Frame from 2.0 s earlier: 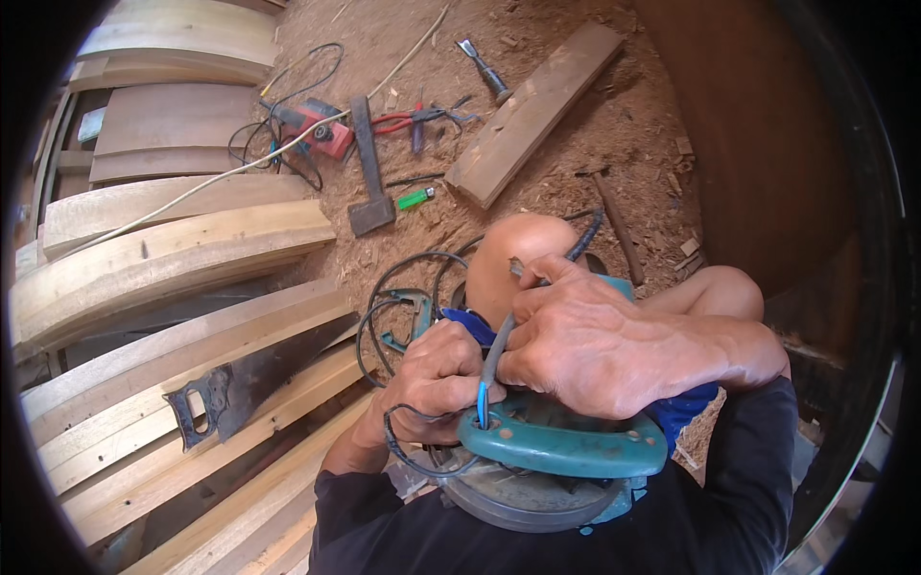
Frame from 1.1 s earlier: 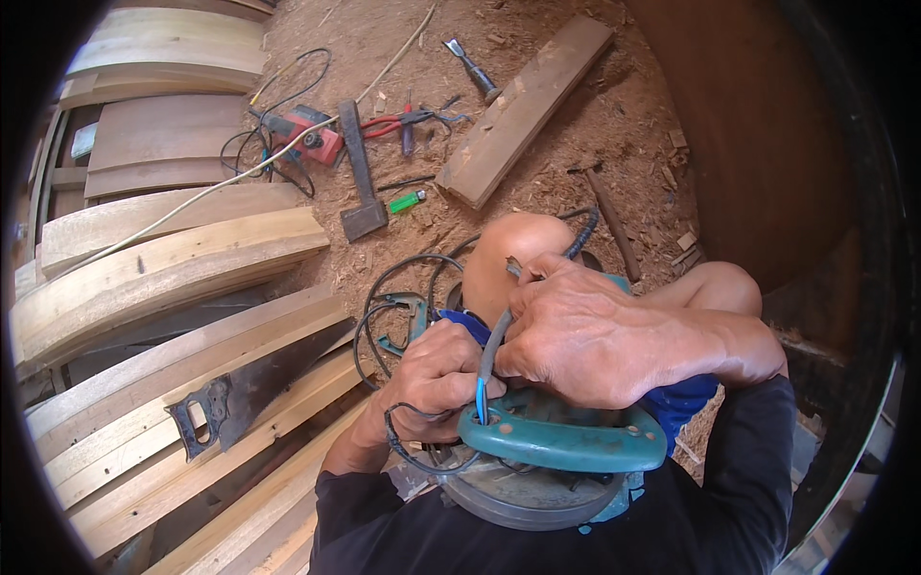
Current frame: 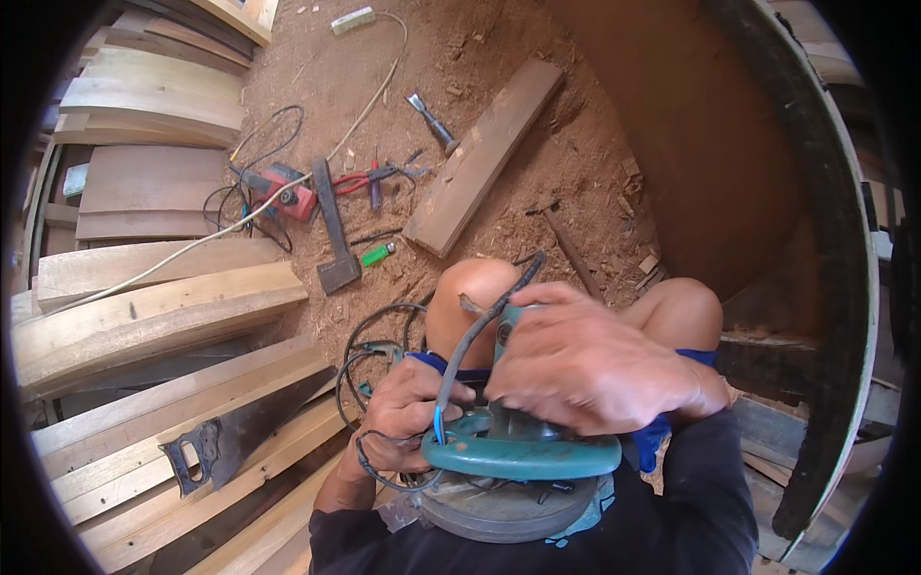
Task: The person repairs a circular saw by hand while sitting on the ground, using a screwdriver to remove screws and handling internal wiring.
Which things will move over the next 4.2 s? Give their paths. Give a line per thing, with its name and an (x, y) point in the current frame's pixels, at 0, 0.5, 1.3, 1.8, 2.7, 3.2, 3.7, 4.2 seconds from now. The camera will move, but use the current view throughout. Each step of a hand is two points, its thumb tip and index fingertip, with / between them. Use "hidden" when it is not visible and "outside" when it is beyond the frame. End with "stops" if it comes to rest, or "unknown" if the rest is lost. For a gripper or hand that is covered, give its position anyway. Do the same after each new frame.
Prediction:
teal circular saw: (521, 448) (515, 436) (431, 459) (393, 445) (397, 436) (440, 450) (532, 447) (572, 448)
purple screwdriver with red collar: (376, 187) (376, 187) (376, 187) (383, 182) (390, 192) (525, 129) (690, 258) (689, 320)
left hand: (470, 442)/(457, 414) (456, 445)/(448, 431) (395, 480)/(379, 460) (343, 482)/(351, 457) (348, 457)/(356, 438) (378, 455)/(388, 423) (477, 442)/(478, 420) (506, 419)/(534, 409)
right hand: (516, 406)/(505, 401) (627, 241)/(625, 223) (392, 230)/(376, 216) (385, 215)/(381, 208) (390, 218)/(393, 214) (539, 134)/(546, 128) (738, 267)/(725, 227) (743, 311)/(721, 283)

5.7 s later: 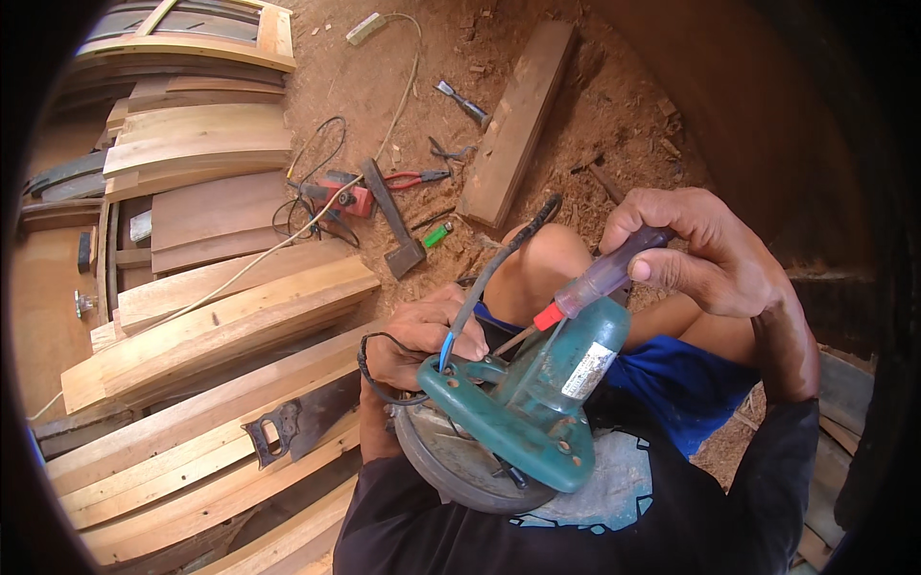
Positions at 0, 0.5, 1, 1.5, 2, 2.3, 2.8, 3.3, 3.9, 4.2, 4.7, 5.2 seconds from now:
purple screwdriver with red collar: (587, 289) (571, 278) (572, 277) (564, 270) stops
left hand: (467, 390)/(474, 358) (448, 385)/(477, 350) (451, 388)/(480, 349) (466, 393)/(477, 356) (463, 395)/(474, 356) (462, 394)/(472, 356) (460, 395)/(471, 358) (449, 398)/(478, 358) (448, 400)/(478, 359) (459, 397)/(473, 362) stops
right hand: (627, 277)/(618, 265) (608, 263)/(598, 246) (614, 266)/(601, 241) (612, 272)/(601, 254) (607, 260)/(599, 241) unknown

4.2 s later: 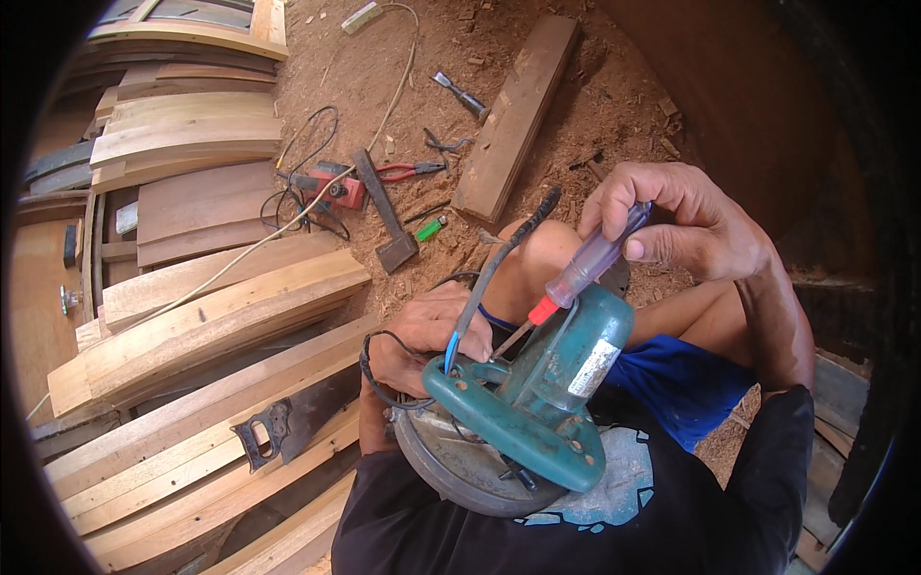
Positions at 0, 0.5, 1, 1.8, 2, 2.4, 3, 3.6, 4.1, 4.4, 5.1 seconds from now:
purple screwdriver with red collar: (577, 276) (578, 274) (578, 273) (576, 271) (577, 271) (577, 276) (577, 278) (570, 279) (563, 271) (562, 270) (570, 309)
right hand: (623, 256)/(611, 240) (625, 254)/(613, 237) (625, 257)/(616, 238) (616, 240)/(601, 222) (616, 236)/(610, 224) (627, 284)/(606, 251) (609, 265)/(596, 252) (616, 274)/(593, 253) (599, 255)/(589, 232) (584, 227)/(586, 196) (627, 355)/(592, 295)

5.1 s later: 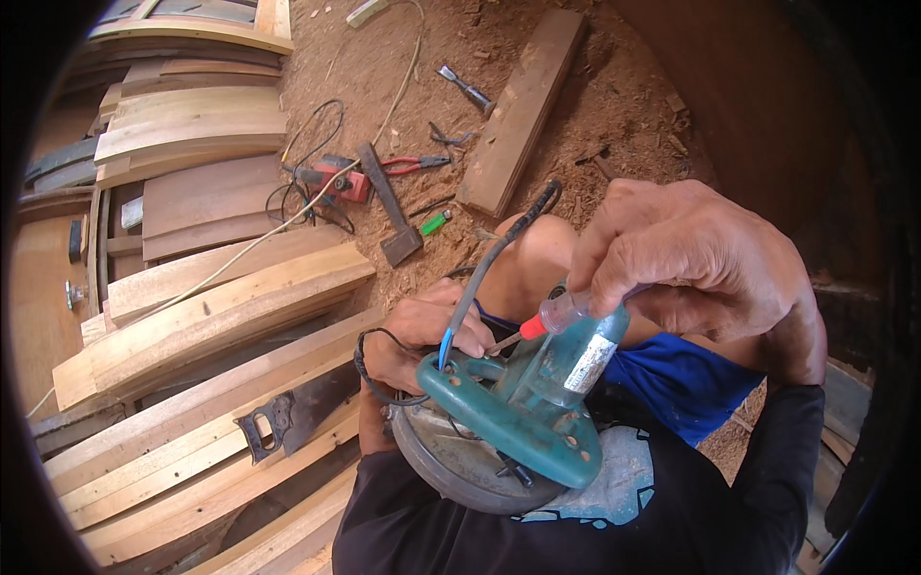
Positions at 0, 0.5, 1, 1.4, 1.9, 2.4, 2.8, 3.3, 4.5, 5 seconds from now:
teal circular saw: (521, 404) (526, 397) (587, 373) (578, 370) (580, 366) (583, 367) (586, 365) (581, 364) (504, 385) (467, 404)
purple screwdriver with red collar: (567, 310) (602, 270) (652, 289) (653, 264) (656, 250) (658, 247) (654, 244) (653, 244) (617, 183) (482, 227)
left hand: (463, 395)/(475, 356) (483, 365)/(488, 341) (540, 329)/(566, 308) (553, 318)/(569, 314) (518, 329)/(556, 313) (539, 340)/(564, 300) (542, 339)/(569, 298) (541, 342)/(563, 299) (452, 374)/(443, 348) (437, 402)/(423, 365)
right hand: (624, 359)/(591, 296) (652, 275)/(632, 243) (674, 327)/(658, 283) (665, 311)/(653, 269) (665, 297)/(658, 259) (664, 291)/(659, 257) (659, 288)/(655, 257) (659, 290)/(655, 256) (626, 197)/(612, 178) (463, 346)/(455, 334)

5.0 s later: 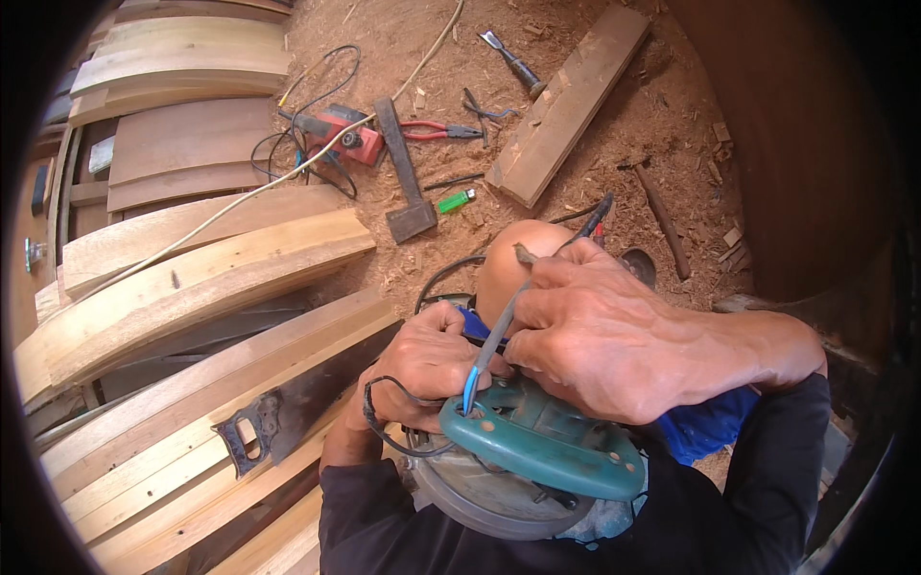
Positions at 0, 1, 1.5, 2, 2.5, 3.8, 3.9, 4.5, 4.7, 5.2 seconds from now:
left hand: (491, 433)/(479, 391) (500, 423)/(491, 385) (505, 423)/(498, 383) (500, 420)/(494, 386) (503, 417)/(495, 384) (491, 418)/(485, 380) (490, 412)/(480, 381) (499, 418)/(491, 383) (498, 414)/(490, 382) (496, 413)/(480, 382)
right hand: (548, 380)/(534, 364) (530, 383)/(525, 370) (533, 372)/(532, 369) (537, 374)/(539, 371) (532, 373)/(523, 368) (530, 390)/(515, 370) (531, 392)/(514, 370) (522, 369)/(511, 365) (524, 375)/(525, 370) (535, 393)/(528, 375)

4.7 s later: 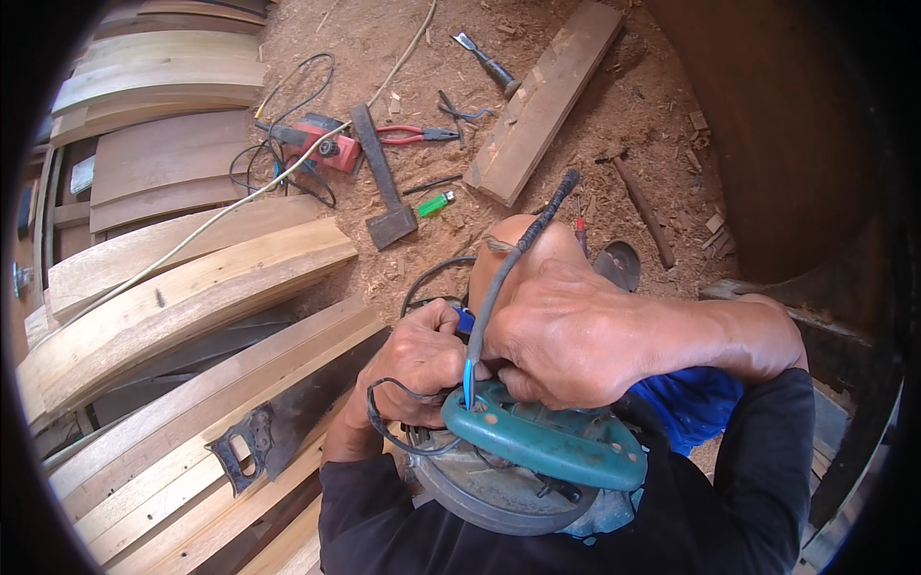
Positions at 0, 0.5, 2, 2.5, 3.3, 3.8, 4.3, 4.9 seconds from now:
right hand: (515, 372)/(516, 368) (527, 390)/(519, 372) (527, 373)/(505, 370) (513, 376)/(507, 363) (529, 382)/(511, 370) stops

